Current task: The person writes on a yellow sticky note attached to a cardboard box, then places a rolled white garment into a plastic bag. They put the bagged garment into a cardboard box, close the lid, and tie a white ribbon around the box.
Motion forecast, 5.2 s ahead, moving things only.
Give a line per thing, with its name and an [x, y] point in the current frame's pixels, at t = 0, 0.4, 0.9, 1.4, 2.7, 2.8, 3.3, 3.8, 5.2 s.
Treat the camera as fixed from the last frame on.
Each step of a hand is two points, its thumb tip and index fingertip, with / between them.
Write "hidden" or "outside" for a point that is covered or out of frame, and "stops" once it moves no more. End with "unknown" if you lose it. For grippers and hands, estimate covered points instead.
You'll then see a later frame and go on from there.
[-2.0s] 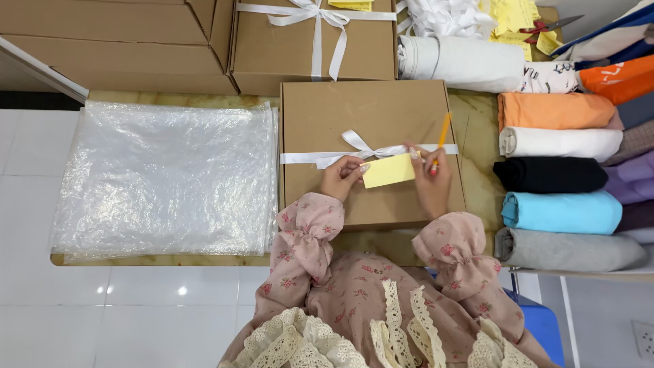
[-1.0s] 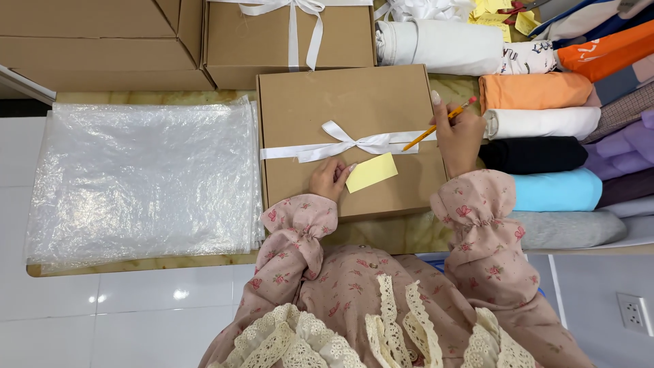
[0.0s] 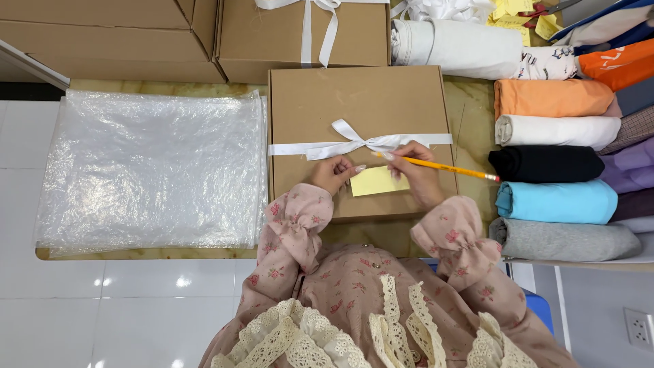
yellow pencil with pink eraser: [439, 167] [418, 166] [409, 174] [401, 174] [403, 175] [404, 175] [407, 173] [406, 174] [418, 176]
left hand: [360, 168]/[351, 170] [356, 175]/[349, 167] [357, 186]/[338, 163] [356, 185]/[341, 170] stops
right hand: [389, 155]/[395, 155] [378, 150]/[381, 160] [359, 161]/[367, 168] [356, 163]/[363, 174] [361, 164]/[368, 175] [362, 163]/[370, 176] [365, 162]/[371, 174] [366, 161]/[373, 174] [372, 162]/[379, 175]

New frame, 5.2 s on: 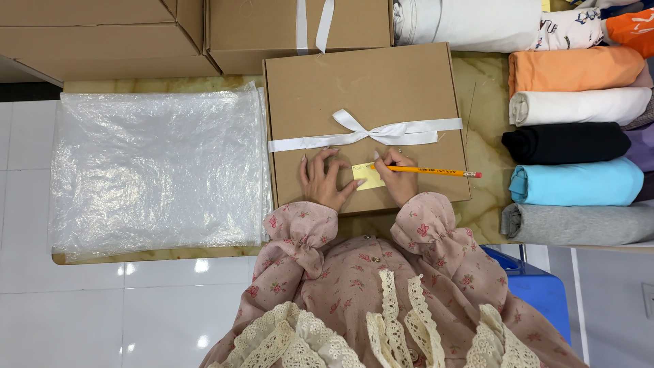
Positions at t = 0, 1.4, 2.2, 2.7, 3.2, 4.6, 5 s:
yellow pencil with pink eraser: [426, 171] [427, 173] [429, 178] [435, 174] [437, 178] [443, 179] [445, 176]
right hand: [377, 158]/[385, 172] [384, 159]/[392, 172] [386, 159]/[393, 173] [389, 158]/[397, 171] [391, 158]/[397, 172] [399, 157]/[406, 172] [399, 156]/[405, 170]

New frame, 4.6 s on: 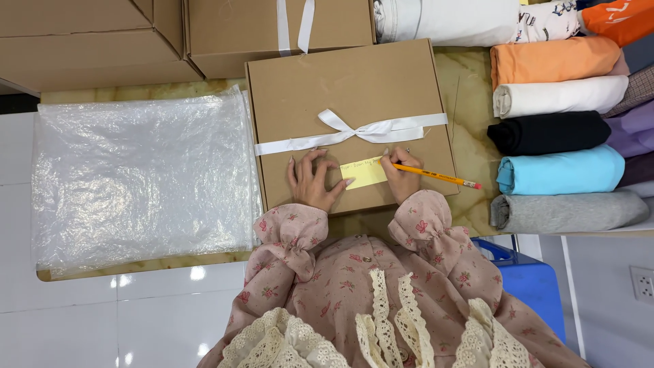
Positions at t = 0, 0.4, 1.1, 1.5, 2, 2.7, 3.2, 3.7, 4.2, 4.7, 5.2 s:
yellow pencil with pink eraser: [431, 175] [433, 172] [435, 176] [439, 175] [440, 179] [399, 183] [401, 181] [411, 179] [410, 179] [423, 175] [412, 178]
right hand: [386, 154]/[394, 169] [386, 154]/[393, 168] [392, 154]/[398, 169] [396, 154]/[400, 167] [396, 155]/[397, 167] [356, 167]/[365, 181] [357, 164]/[366, 179] [364, 163]/[371, 178] [364, 163]/[372, 179] [377, 161]/[382, 173] [366, 163]/[373, 177]

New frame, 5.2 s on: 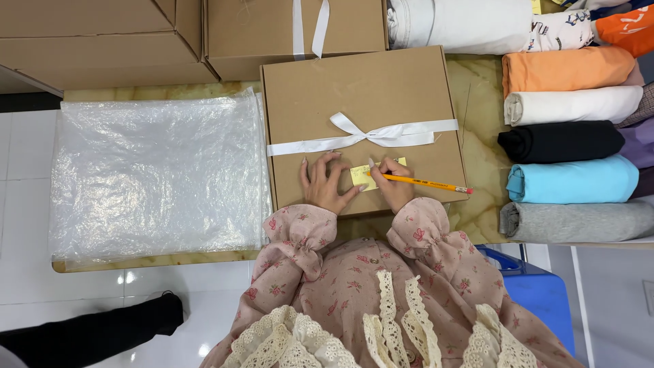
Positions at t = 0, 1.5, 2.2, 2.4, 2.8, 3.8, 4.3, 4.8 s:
yellow pencil with pink eraser: [420, 182] [424, 183] [425, 188] [426, 187] [432, 181] [437, 180] [438, 183] [439, 185]
right hand: [375, 166]/[381, 180] [381, 165]/[389, 180] [384, 165]/[390, 181] [386, 164]/[392, 180] [385, 166]/[392, 179] [390, 162]/[397, 177] [393, 164]/[399, 178] [396, 163]/[401, 178]

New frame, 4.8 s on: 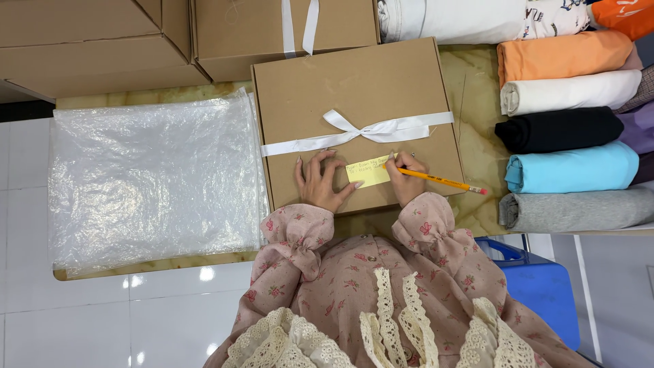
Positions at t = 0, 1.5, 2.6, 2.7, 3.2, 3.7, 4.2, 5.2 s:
yellow pencil with pink eraser: [436, 179] [443, 177] [449, 177] [447, 178] [453, 177] [451, 179] [458, 180] [516, 109]
left hand: [360, 185]/[343, 168] [360, 185]/[343, 168] [360, 184]/[343, 167] [360, 184]/[343, 167] [359, 185]/[343, 168] [360, 185]/[343, 167] [360, 185]/[343, 167] [354, 172]/[345, 171]
right hand: [392, 158]/[397, 173] [395, 158]/[399, 172] [403, 157]/[408, 171] [402, 156]/[407, 170] [406, 157]/[411, 171] [407, 154]/[410, 171] [412, 154]/[416, 168] [481, 126]/[482, 137]

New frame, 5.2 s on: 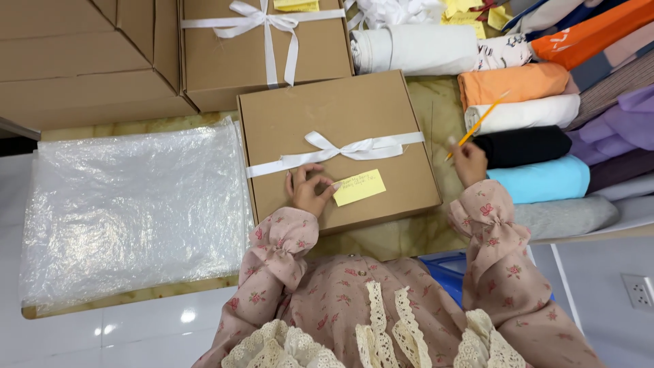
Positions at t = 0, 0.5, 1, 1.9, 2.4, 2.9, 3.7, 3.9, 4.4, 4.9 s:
yellow sticky note: [359, 187] [362, 188] [357, 174] [376, 130] [372, 128] stops
yellow pencil with pink eraser: [477, 125] [439, 112] [456, 112] stops
left hand: [339, 187]/[330, 187] [339, 186]/[332, 186] [334, 170]/[328, 168] [318, 158]/[310, 155] [318, 160]/[311, 155] [317, 159]/[309, 155] [371, 158]/[365, 139] [372, 160]/[365, 140] [371, 161]/[363, 139] [374, 158]/[363, 130]
right hand: [451, 143]/[453, 153] [436, 137]/[445, 141] [370, 166]/[365, 160] [386, 122]/[386, 117] [383, 123]/[385, 116] [381, 120]/[383, 115] [380, 121]/[383, 115] [378, 120]/[385, 111] [369, 149]/[364, 133] [374, 141]/[371, 123]

